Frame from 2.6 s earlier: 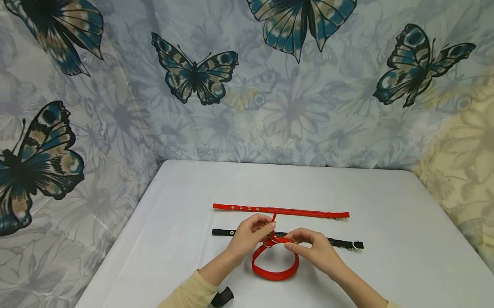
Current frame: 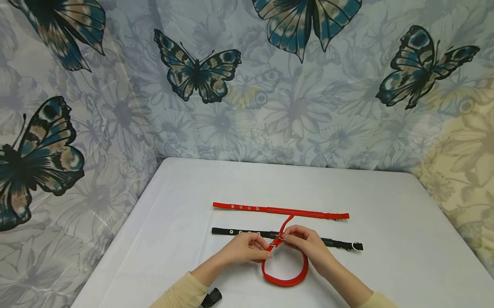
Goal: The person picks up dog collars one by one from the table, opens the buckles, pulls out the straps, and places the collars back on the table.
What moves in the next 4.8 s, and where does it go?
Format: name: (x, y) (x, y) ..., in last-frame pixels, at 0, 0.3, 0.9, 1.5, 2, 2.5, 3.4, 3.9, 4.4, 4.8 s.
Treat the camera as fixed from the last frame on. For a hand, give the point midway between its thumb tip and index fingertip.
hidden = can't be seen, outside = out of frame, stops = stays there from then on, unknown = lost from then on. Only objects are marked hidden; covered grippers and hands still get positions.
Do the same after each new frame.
red dog collar: (285, 261) (281, 261) (281, 262) (278, 264) (279, 265) (279, 263) (278, 267) stops

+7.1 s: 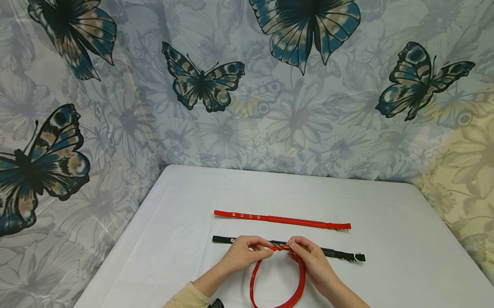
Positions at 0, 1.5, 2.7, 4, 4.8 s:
red dog collar: (278, 279) (278, 281) (295, 291) (280, 273) (282, 269)
left hand: (280, 253) (281, 255) (284, 270) (241, 271) (243, 265)
right hand: (294, 244) (293, 244) (292, 241) (325, 235) (355, 277)

